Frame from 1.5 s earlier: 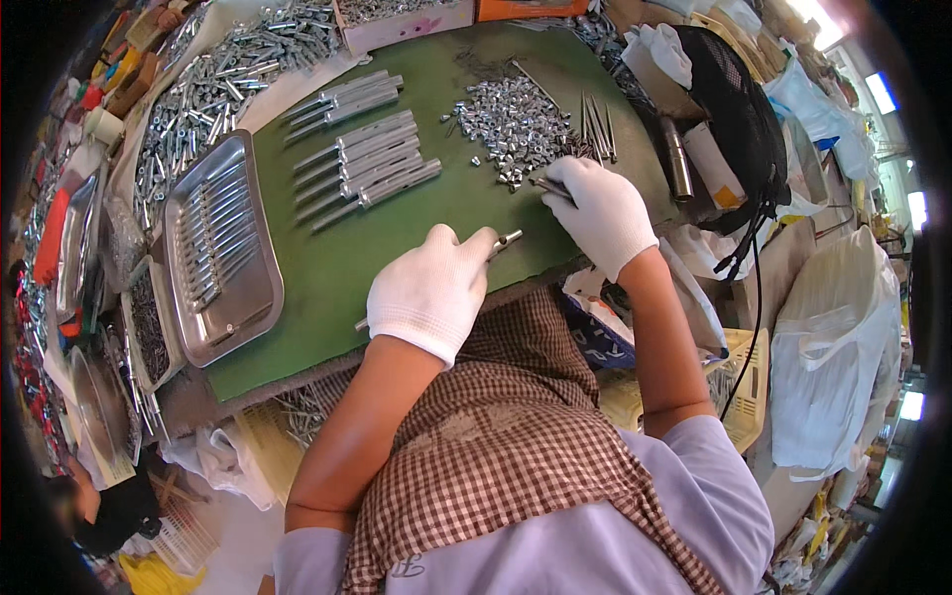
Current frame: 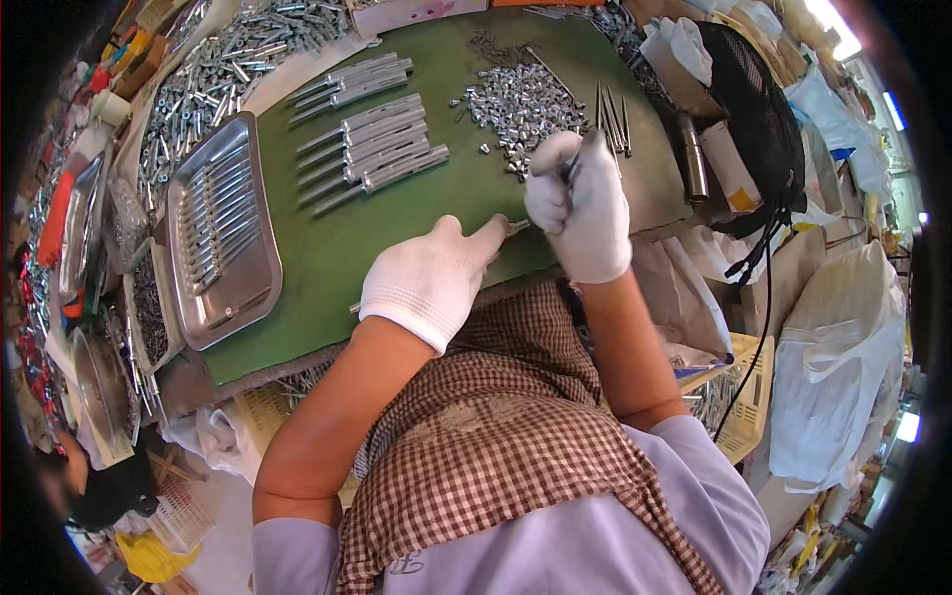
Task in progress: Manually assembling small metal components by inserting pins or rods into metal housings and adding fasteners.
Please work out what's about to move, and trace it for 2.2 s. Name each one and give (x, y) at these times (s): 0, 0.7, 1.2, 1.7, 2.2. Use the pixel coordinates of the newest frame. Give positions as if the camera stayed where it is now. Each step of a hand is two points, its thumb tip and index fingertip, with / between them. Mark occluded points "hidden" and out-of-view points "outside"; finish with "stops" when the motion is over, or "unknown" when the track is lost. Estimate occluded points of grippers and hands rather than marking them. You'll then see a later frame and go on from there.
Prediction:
metal housing with rod: (483, 244) (379, 291) (307, 407) hidden hidden
slim metal hand tool: (576, 164) (558, 183) (543, 193) (564, 217) (539, 217)
metal housing with rod: (387, 177) (387, 177) (387, 177) (420, 179) (466, 243)
left hand: (481, 258)/(495, 228) (499, 244)/(484, 233) (316, 394)/(303, 370) (418, 191)/(409, 167) (454, 266)/(454, 223)
right hand: (562, 147)/(535, 174) (573, 152)/(540, 206) (552, 160)/(527, 149) (546, 208)/(515, 205) (521, 214)/(502, 229)

